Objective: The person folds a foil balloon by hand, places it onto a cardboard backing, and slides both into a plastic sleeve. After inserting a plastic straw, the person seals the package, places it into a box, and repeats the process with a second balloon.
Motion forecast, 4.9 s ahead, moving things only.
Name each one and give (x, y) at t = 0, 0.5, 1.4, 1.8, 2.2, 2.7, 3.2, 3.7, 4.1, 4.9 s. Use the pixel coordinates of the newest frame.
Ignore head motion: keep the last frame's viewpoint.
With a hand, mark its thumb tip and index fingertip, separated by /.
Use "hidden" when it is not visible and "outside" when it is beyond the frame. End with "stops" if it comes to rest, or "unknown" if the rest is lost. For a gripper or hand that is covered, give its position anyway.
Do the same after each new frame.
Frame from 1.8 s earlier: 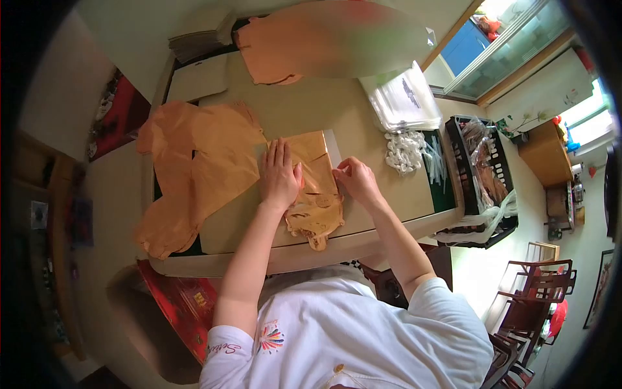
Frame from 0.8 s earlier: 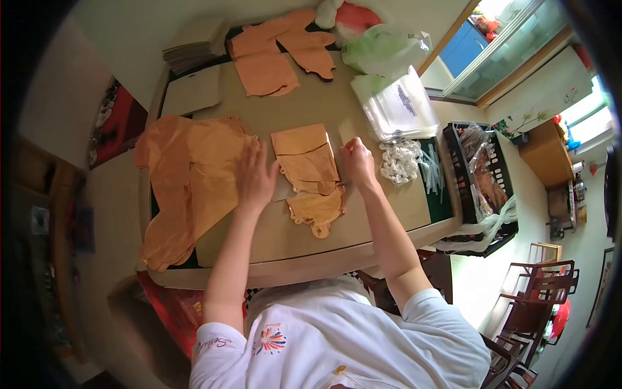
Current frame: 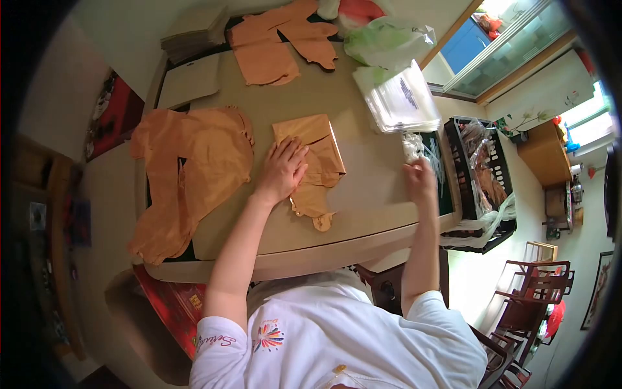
copper foil balloon: (311, 165) (310, 140) (308, 141) (308, 140) (306, 140) (320, 183) (321, 191) (312, 198) (317, 196) hidden
cardboard backing card: (374, 170) (328, 203) (330, 207) (330, 207) (328, 213) (325, 220) stops
left hand: (304, 166)/(305, 146) (303, 165)/(305, 146) (289, 137)/(282, 137) (291, 148)/(288, 147) (290, 148)/(288, 145) (292, 189)/(296, 184) (295, 199)/(297, 193) (276, 193)/(278, 173) (309, 194)/(299, 168) unknown
right hand: (404, 166)/(408, 166) (347, 193)/(352, 171) (320, 206)/(315, 185) (320, 206)/(314, 185) unknown

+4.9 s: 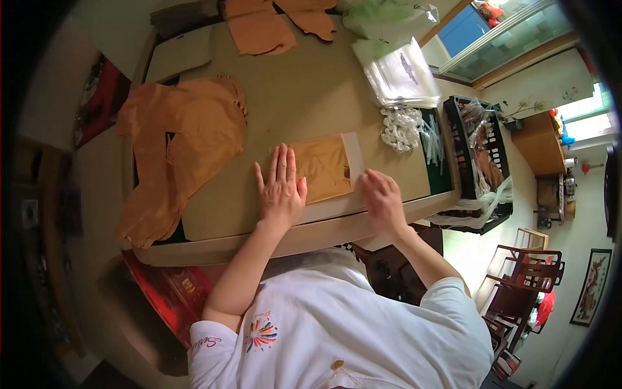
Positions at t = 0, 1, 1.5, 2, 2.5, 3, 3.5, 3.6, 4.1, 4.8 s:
copper foil balloon: hidden (314, 165) (307, 167) (311, 155) (312, 153) (315, 154) (314, 152) (314, 153) (318, 152) (319, 149)
cardboard backing card: (326, 185) (326, 101) (304, 161) (317, 151) stops
right hand: (365, 196)/(364, 176) (359, 113)/(358, 108) (313, 160)/(312, 135) (319, 149)/(324, 123) (318, 150)/(324, 123) (319, 148)/(329, 122) (323, 148)/(335, 121) (324, 148)/(338, 121) (327, 148)/(340, 121) (355, 193)/(338, 177)

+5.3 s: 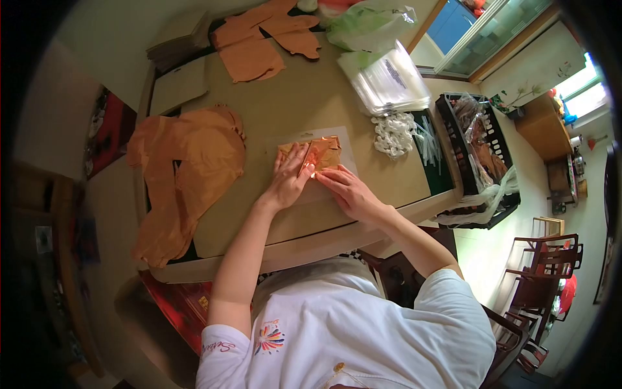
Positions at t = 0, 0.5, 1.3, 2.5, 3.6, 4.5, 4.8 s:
copper foil balloon: (311, 158) (314, 160) (313, 159) (312, 159) (315, 165) (331, 166) (361, 155)
cardboard backing card: (313, 166) (313, 166) (313, 166) (313, 166) (313, 166) (330, 164) (358, 153)
clear plastic sleeve: hidden hidden hidden hidden (284, 95) (270, 102) (271, 102)
left hand: (311, 167)/(306, 145) (308, 165)/(310, 147) (311, 170)/(311, 149) (316, 181)/(319, 155) (325, 188)/(323, 158) (302, 156)/(304, 137) (277, 131)/(278, 126)
right hand: (335, 197)/(317, 178) (326, 187)/(322, 173) (316, 194)/(312, 173) (334, 187)/(330, 164) (319, 109)/(315, 105) (352, 143)/(357, 135) (387, 136)/(390, 127)

